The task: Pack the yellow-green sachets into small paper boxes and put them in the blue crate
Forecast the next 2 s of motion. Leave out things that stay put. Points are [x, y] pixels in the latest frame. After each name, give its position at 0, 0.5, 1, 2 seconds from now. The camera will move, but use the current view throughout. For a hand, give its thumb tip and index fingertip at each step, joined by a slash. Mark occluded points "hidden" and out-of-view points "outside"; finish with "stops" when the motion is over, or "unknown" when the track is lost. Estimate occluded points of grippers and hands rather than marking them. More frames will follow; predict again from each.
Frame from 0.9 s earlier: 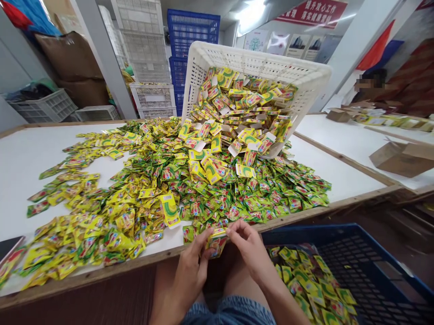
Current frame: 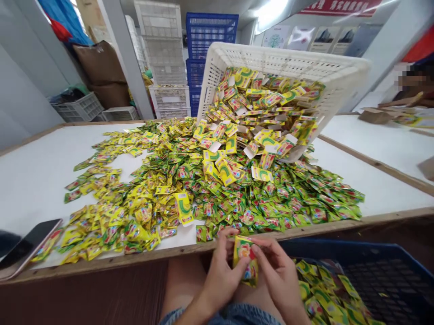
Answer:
small yellow-green paper box: [184, 208] [186, 209] [147, 246] [173, 243]
green sachet: [203, 233] [203, 233] [200, 234] [198, 225]
left hand: [251, 262]/[239, 231] [177, 213]/[192, 205] [157, 231]/[159, 227] [182, 230]/[186, 225]
right hand: [255, 250]/[252, 244] [281, 254]/[276, 248] [203, 230]/[203, 226] [198, 223]/[199, 219]

